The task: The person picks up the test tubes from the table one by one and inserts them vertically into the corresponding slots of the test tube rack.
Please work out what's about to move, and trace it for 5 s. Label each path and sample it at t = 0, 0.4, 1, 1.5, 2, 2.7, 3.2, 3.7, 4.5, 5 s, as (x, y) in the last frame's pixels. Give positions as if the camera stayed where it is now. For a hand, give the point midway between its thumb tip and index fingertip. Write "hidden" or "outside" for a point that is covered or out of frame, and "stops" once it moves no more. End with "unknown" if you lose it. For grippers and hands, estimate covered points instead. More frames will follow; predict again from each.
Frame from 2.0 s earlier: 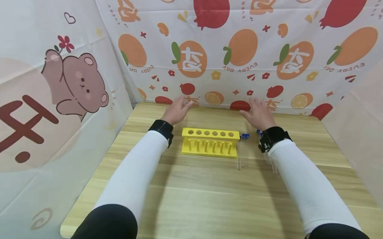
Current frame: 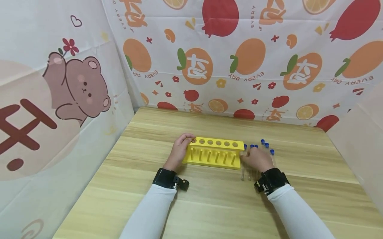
clear test tube with blue cap: (244, 163) (244, 160) (259, 146) (246, 126) (217, 118) (203, 121) (201, 126) (197, 128) (193, 137) (193, 138)
right hand: (237, 161) (238, 157) (249, 142) (235, 125) (206, 117) (191, 122) (188, 127) (185, 130) (180, 137) (180, 135)

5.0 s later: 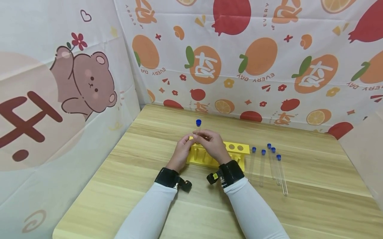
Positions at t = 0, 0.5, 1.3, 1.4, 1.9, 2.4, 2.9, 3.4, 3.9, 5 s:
right hand: (184, 134) (187, 134) (188, 135) (188, 136) (184, 137) (181, 137) (183, 141) (185, 137) (192, 134) (187, 134)

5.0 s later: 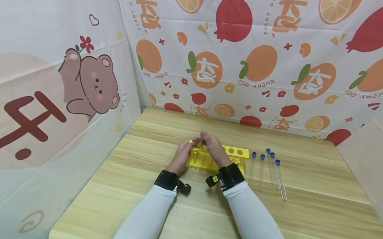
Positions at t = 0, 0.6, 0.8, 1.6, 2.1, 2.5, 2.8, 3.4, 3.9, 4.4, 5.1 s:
right hand: (188, 137) (186, 137) (186, 137) (186, 137) (185, 138) (184, 140) (185, 138) (209, 137) (249, 141) (251, 153) (250, 155)

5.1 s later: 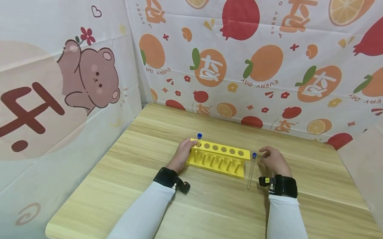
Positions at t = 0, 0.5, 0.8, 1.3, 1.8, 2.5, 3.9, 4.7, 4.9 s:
clear test tube with blue cap: (251, 172) (251, 172) (249, 171) (248, 170) (247, 171) (254, 164) (262, 150) (266, 141) (264, 140)
right hand: (251, 156) (243, 156) (241, 158) (240, 159) (238, 159) (245, 151) (251, 133) (260, 123) (258, 123)

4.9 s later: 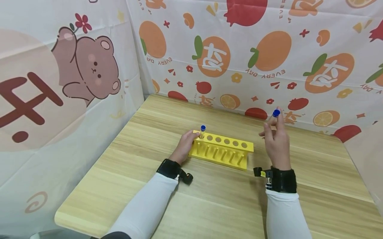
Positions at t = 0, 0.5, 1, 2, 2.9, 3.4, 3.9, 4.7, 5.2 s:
clear test tube with blue cap: (269, 133) (245, 130) (222, 127) (210, 137) (209, 141) stops
right hand: (263, 116) (231, 119) (209, 117) (199, 132) (199, 136) (199, 136) (199, 136) (201, 137) (203, 136)

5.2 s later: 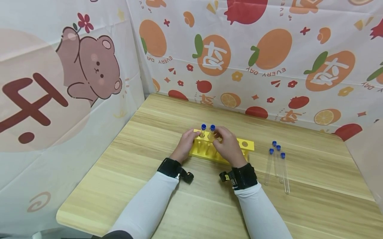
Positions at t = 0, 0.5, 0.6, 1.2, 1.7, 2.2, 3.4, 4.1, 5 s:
clear test tube with blue cap: (269, 169) (269, 169) (269, 169) (269, 169) (269, 169) (268, 166) (264, 165) (264, 166) (272, 154)
right hand: (203, 135) (215, 129) (221, 126) (262, 132) (262, 146) (259, 147) (250, 148) (250, 148) (259, 132)

